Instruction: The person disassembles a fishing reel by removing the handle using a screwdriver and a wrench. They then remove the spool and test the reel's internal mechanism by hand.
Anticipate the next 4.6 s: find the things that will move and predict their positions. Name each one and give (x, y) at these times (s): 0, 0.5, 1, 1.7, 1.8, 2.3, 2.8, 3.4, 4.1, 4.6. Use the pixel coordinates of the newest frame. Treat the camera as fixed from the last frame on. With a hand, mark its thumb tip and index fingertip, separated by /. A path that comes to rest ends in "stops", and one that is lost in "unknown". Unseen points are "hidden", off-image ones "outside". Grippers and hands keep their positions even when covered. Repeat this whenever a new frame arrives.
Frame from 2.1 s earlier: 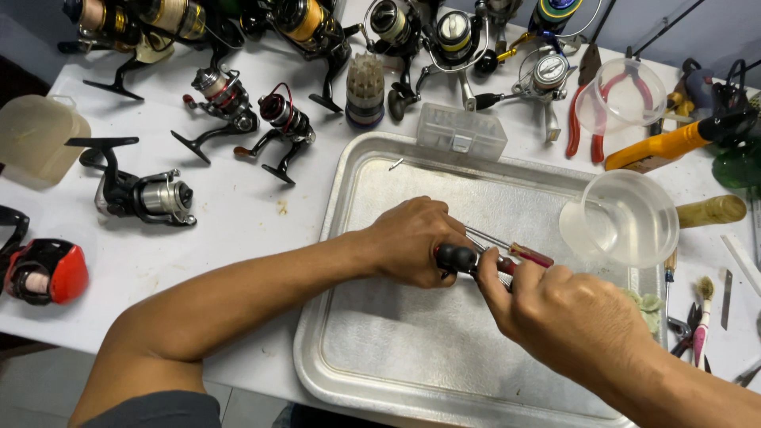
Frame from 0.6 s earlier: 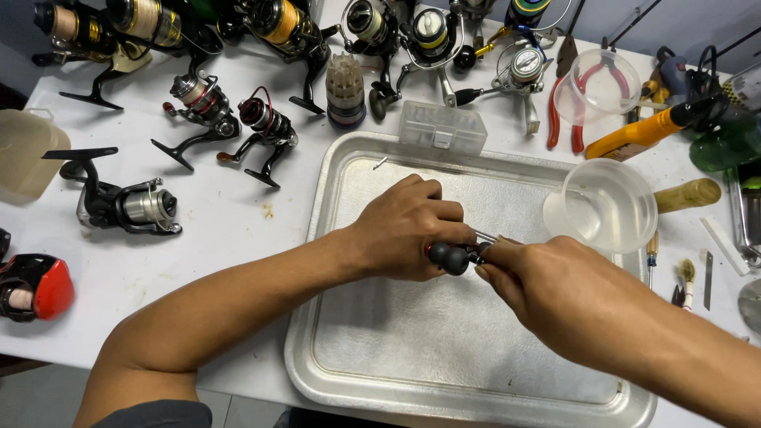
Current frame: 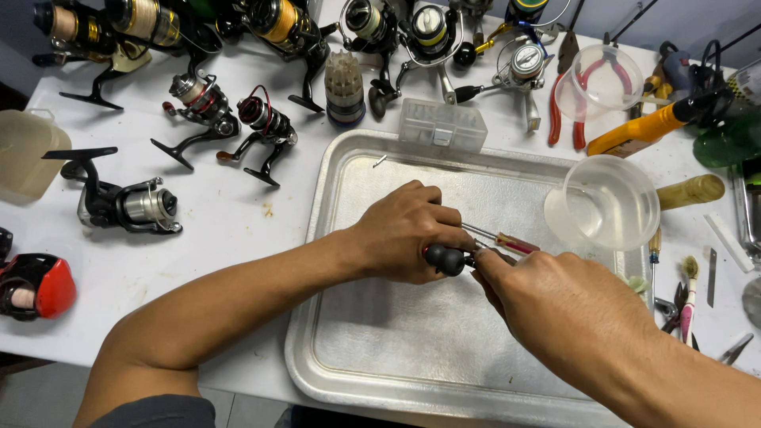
baitcasting reel with red handle and black knobs: (438, 254) (434, 247) (438, 246) (440, 251) (439, 248) (436, 245) (433, 236) stops
green precision screwdriver: hidden (495, 265) (483, 252) (480, 247) (477, 244) hidden hidden (526, 251) (523, 255) (519, 252)
left hand: (452, 264)/(470, 252) (443, 254)/(466, 245) (449, 256)/(466, 243) (451, 255)/(460, 240) (451, 251)/(458, 240) (443, 249)/(454, 238) (445, 241)/(457, 234) (437, 247)/(458, 235) (433, 246)/(459, 235) (437, 242)/(449, 237)
right hand: (487, 285)/(497, 278) (518, 282)/(504, 264) (496, 268)/(528, 270) (480, 263)/(495, 278) (478, 264)/(486, 282) (477, 268)/(491, 265) (511, 252)/(497, 237) (525, 252)/(498, 231) (511, 256)/(487, 246) (508, 247)/(487, 247)

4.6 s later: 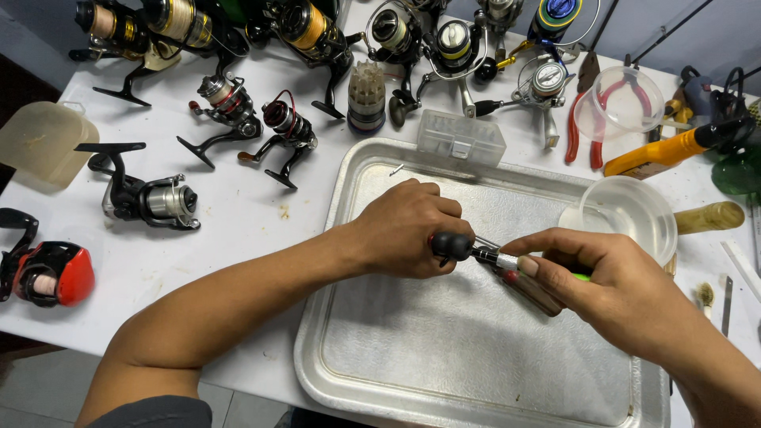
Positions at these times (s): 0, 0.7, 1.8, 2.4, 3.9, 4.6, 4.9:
green precision screwdriver: (535, 269) (537, 260) (534, 260) hidden (529, 274) (514, 269) (533, 275)
left hand: (451, 254)/(464, 250) (452, 248)/(466, 240) (450, 249)/(462, 241) (445, 255)/(462, 249) (449, 262)/(477, 257) (443, 261)/(469, 260) (446, 261)/(471, 258)
right hand: (524, 263)/(502, 262) (523, 257)/(504, 258) (518, 258)/(498, 261) (512, 282)/(482, 250) (513, 283)/(491, 258) (530, 284)/(479, 258) (513, 281)/(499, 261)

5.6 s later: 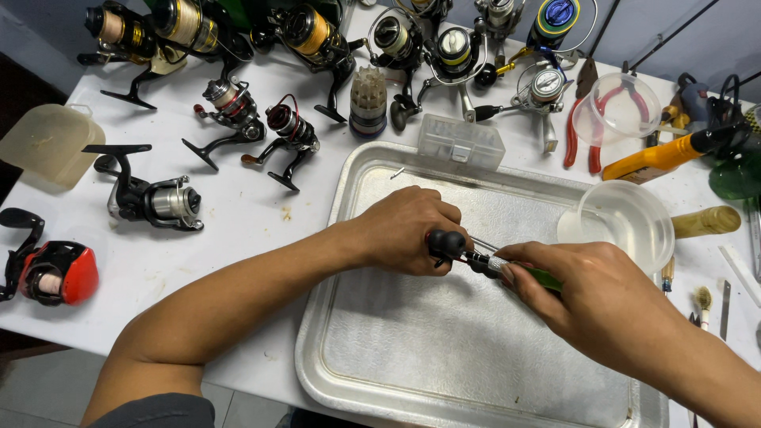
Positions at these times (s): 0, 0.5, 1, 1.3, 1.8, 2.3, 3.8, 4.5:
baitcasting reel with red handle and black knobs: (442, 245) (439, 242) (440, 242) (442, 246) (442, 246) (439, 245) (441, 245) (422, 239)
green precision screwdriver: (529, 273) (511, 268) (494, 263) (492, 262) (494, 259) hidden hidden (512, 294)
left hand: (446, 262)/(470, 256) (446, 251)/(467, 250) (447, 254)/(470, 253) (448, 258)/(467, 255) (449, 256)/(473, 256) (442, 259)/(466, 258) (440, 262)/(428, 252) (411, 262)/(444, 269)
right hand: (508, 275)/(498, 260) (505, 283)/(494, 255) (503, 278)/(503, 255) (496, 274)/(533, 282) (497, 272)/(526, 279) (506, 258)/(507, 253) (499, 250)/(499, 258) (511, 304)/(517, 271)

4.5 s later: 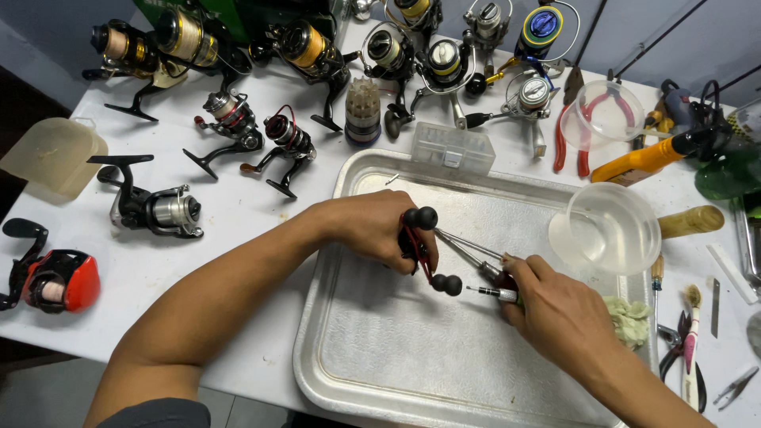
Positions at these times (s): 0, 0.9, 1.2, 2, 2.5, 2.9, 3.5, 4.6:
baitcasting reel with red handle and black knobs: (415, 241) (445, 243) (461, 279) (466, 246) (451, 236) (432, 225) stops
green precision screwdriver: (505, 295) (679, 302) (494, 270) (753, 300) (567, 256) (535, 247) (521, 258) (517, 251)
large brown-handled screwdriver: (485, 269) (642, 301) (703, 314) stops
small red-handled screwdriver: (482, 248) (482, 248) (499, 256) (722, 313) stops
left hand: (405, 264)/(437, 271) (440, 263)/(471, 264) (456, 310)/(454, 299) (463, 267)/(490, 268) (458, 254)/(484, 250) (442, 236)/(465, 227) (447, 232)/(468, 220) (443, 233)/(464, 220)
right hand: (505, 304)/(510, 272) (654, 274)/(680, 252) (505, 291)/(511, 256) (724, 300)/(739, 321) (559, 271)/(547, 228) (522, 253)/(513, 236) (515, 260)/(504, 250) (512, 252)/(501, 244)

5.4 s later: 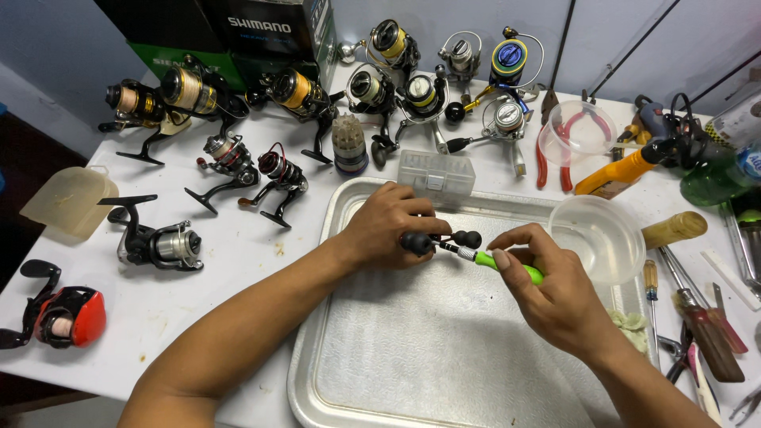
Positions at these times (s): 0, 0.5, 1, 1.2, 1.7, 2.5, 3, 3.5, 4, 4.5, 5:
baitcasting reel with red handle and black knobs: (422, 243) (423, 244) (425, 244) (428, 244) (424, 245) (410, 230) (398, 215) (411, 228) (415, 243) (412, 245) (412, 229)
green precision screwdriver: (490, 260) (497, 256) (518, 253) (508, 249) (459, 245) (495, 203) (504, 188) (476, 246) (481, 267) (452, 268) (514, 214)
small black handle nut retainer: hidden hidden hidden hidden hidden (420, 230) (406, 214) (419, 227) (427, 244) (454, 224) (481, 204)
left hand: (429, 251)/(448, 231) (427, 251)/(448, 236) (429, 253)/(451, 236) (439, 256)/(457, 235) (435, 257)/(439, 241) (433, 248)/(441, 233) (423, 227)/(429, 210) (427, 240)/(434, 224) (439, 253)/(442, 230) (437, 251)/(435, 231) (430, 240)/(431, 218)
right hand: (490, 262)/(492, 258) (496, 265)/(502, 228) (513, 253)/(509, 244) (491, 249)/(484, 242) (451, 251)/(444, 239) (478, 211)/(477, 201) (480, 199)/(477, 188) (443, 243)/(451, 230) (442, 254)/(439, 234) (445, 251)/(434, 236) (474, 220)/(486, 203)

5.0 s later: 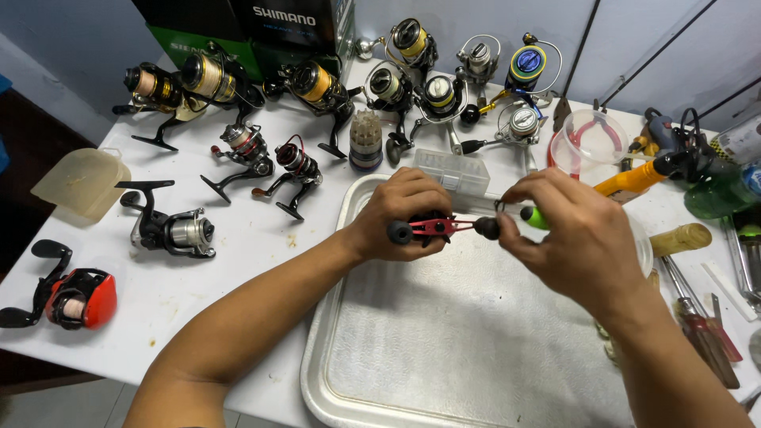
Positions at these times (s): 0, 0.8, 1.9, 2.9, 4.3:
green precision screwdriver: (534, 216) (481, 240) (491, 251) stops
left hand: (445, 238)/(449, 217) (441, 222)/(444, 204) (439, 235)/(450, 214) stops
right hand: (493, 221)/(506, 205) (479, 248)/(481, 240) outside (674, 360)/(680, 357) unknown

